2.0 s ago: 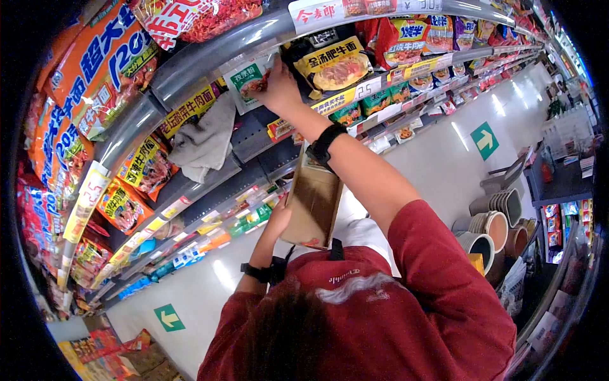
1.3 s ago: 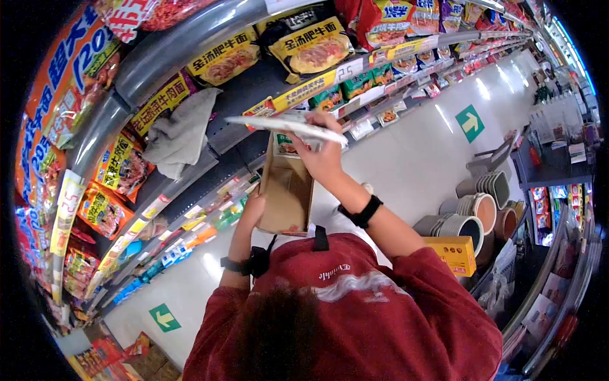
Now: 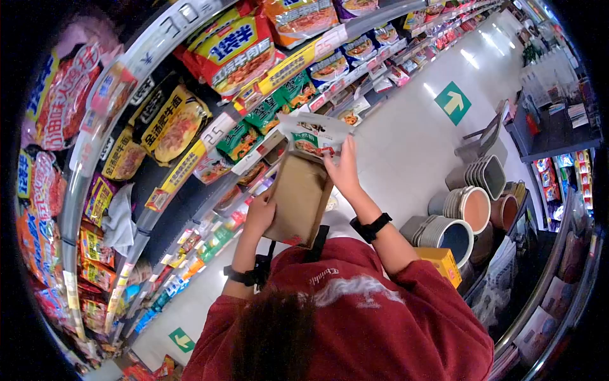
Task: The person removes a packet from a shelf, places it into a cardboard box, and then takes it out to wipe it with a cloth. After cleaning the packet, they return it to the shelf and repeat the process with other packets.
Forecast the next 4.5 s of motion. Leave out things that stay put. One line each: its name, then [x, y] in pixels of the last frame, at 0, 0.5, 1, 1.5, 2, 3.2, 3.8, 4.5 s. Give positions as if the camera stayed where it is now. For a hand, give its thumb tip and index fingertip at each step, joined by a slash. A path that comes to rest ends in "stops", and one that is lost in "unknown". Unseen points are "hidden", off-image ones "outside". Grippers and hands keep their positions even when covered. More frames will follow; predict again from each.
white packet with green label: [314, 133] [336, 127] [330, 120] [332, 126] [339, 126] [308, 172] [315, 144] [304, 134]
cardboard box of green-label packets: [299, 194] [314, 182] [314, 181] [321, 182] [319, 181] [303, 209] [326, 177] [319, 157]
left hand: [272, 197]/[273, 185] [287, 185]/[284, 178] [285, 184]/[283, 175] [292, 183]/[293, 167] [290, 183]/[291, 166] [288, 210]/[285, 204] [318, 190]/[314, 185] [318, 172]/[310, 170]
right hand: [324, 150]/[336, 131] [351, 135]/[365, 117] [339, 106]/[361, 74] [333, 117]/[351, 85] [338, 115]/[363, 85] [322, 208]/[332, 203] [351, 186]/[350, 173] [348, 165]/[344, 151]

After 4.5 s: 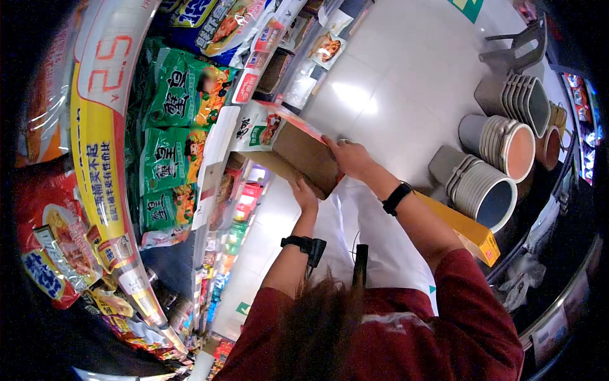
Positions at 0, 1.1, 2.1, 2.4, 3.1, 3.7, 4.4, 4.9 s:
cardboard box of green-label packets: [293, 152] [289, 140] [273, 132] [265, 125] [265, 121] [262, 116] [247, 116] [251, 117]
left hand: [300, 173]/[289, 167] [299, 164]/[288, 160] [282, 154]/[276, 148] [283, 157]/[277, 152] [284, 148]/[260, 144] [274, 143]/[258, 129] [254, 135]/[251, 130] [265, 139]/[255, 129]
right hand: [340, 156]/[327, 134] [336, 142]/[324, 121] [310, 129]/[302, 113] [294, 117]/[288, 102] [300, 159]/[289, 143] [302, 130]/[280, 119] [277, 118]/[256, 109] [275, 123]/[266, 114]

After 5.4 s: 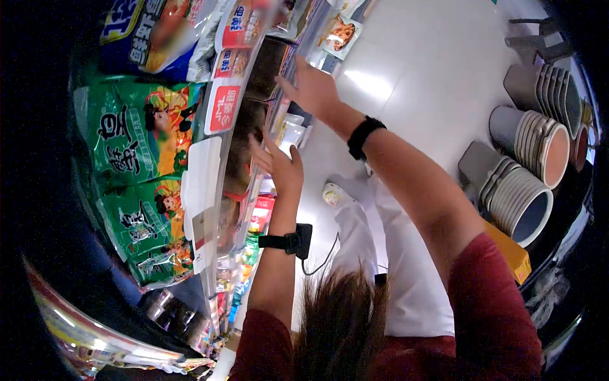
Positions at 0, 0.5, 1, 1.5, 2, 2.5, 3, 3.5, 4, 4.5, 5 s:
cardboard box of red-label packets: [268, 69] [267, 69] [265, 71] [287, 76] [292, 83] [332, 100] [350, 111] [387, 131] [413, 188] [325, 294] [251, 340]
white packet with red label: hidden hidden hidden hidden hidden [287, 81] [312, 94] [368, 119] [392, 179] [297, 276] [234, 330]
left hand: [292, 145]/[262, 125] [282, 110]/[252, 94] [281, 114]/[250, 101] [313, 123]/[292, 107] [301, 131]/[270, 117] [306, 144]/[274, 134] [319, 147]/[283, 134] [344, 132]/[315, 126] [366, 237]/[305, 200] [279, 312]/[239, 298] [238, 338]/[210, 333]
right hand: [281, 78]/[297, 65] [283, 52]/[287, 55] [274, 50]/[284, 52] [301, 74]/[323, 59] [324, 88]/[335, 72] [374, 116]/[385, 97] [403, 130]/[413, 111] [439, 147]/[444, 136] [474, 188]/[474, 173] [415, 265]/[417, 242] [305, 332]/[299, 322]

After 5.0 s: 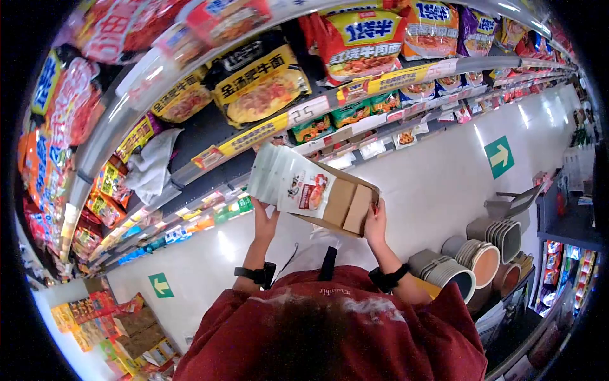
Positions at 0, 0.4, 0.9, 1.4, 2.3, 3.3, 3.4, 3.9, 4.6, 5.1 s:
cardboard box of red-label packets: [326, 195] [283, 191] [253, 174] [245, 175] [243, 169] [233, 173] stops
white packet with red label: [306, 189] [261, 184] [235, 174] [227, 173] [233, 171] [259, 161] [260, 161] [246, 165] [242, 168] [236, 169]
left hand: [278, 207]/[253, 188] [234, 203]/[217, 189] [214, 189]/[200, 179] [203, 181]/[201, 179] [230, 181]/[208, 166] [242, 183]/[213, 164] [239, 182]/[211, 163] [238, 181]/[212, 163] [239, 181]/[232, 164] [226, 177]/[220, 162]
right hand: [371, 203]/[372, 196] [328, 191]/[333, 183] [294, 167]/[299, 157] [276, 169]/[282, 164] [269, 166]/[280, 156] [258, 164]/[265, 159] [258, 163]/[265, 160] [246, 163]/[253, 156] [246, 165]/[249, 156] [237, 165]/[242, 155]

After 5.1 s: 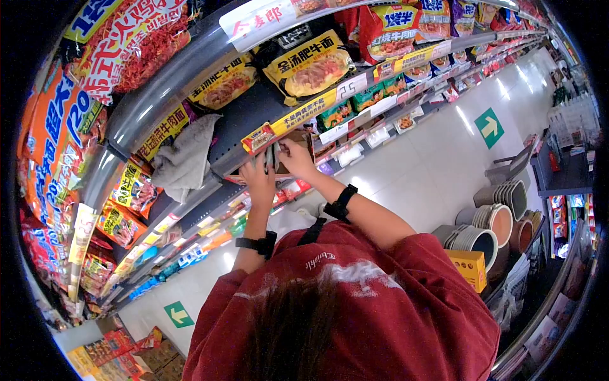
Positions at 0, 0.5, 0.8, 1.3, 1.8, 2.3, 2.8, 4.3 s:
white packet with red label: [277, 155] [293, 148] [314, 142] [340, 136] [316, 155] [302, 154] [294, 159] [358, 128]
grey cleaning cloth: [184, 158] [184, 158] [184, 158] [184, 158] [184, 158] [179, 164] [180, 169] [341, 133]
left hand: [270, 163]/[263, 147] [257, 163]/[247, 155] [245, 163]/[238, 159] [292, 169]/[290, 152] [311, 167]/[307, 149] [302, 171]/[298, 162] [284, 167]/[293, 162] [325, 139]/[341, 133]
right hand: [280, 151]/[282, 141] [299, 144]/[297, 136] [327, 142]/[324, 135] [349, 143]/[347, 132] [321, 159]/[322, 154] [176, 174]/[162, 147] [190, 189]/[177, 166] [334, 150]/[332, 132]

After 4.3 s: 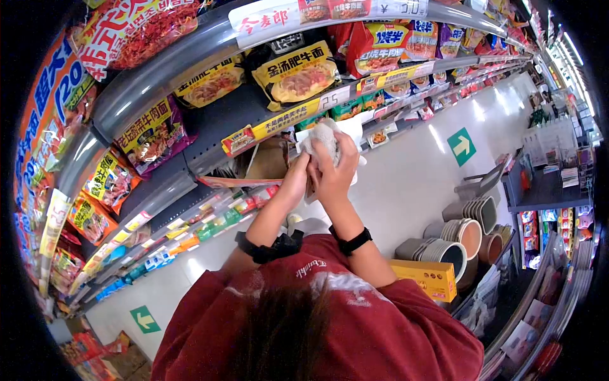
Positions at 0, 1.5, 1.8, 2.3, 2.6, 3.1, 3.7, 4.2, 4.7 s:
white packet with red label: [338, 138] [303, 124] [301, 134] [307, 142] [313, 145] [300, 144] [313, 138] [318, 149] hidden
grey cleaning cloth: [322, 141] [302, 143] [306, 162] [320, 180] [325, 185] [346, 191] [304, 162] [339, 152] [362, 153]
left hand: [306, 146]/[321, 142] [287, 137]/[304, 128] [281, 134]/[309, 135] [281, 135]/[311, 131] [285, 136]/[314, 132] [270, 134]/[293, 126] [285, 141]/[313, 139] [289, 139]/[312, 133] unknown
right hand: [314, 157]/[316, 138] [299, 163]/[299, 135] [297, 180]/[294, 157] [311, 194]/[305, 184] [317, 200]/[313, 191] [350, 191]/[344, 180] [300, 180]/[299, 156] [332, 162]/[343, 139] [375, 146]/[384, 128]

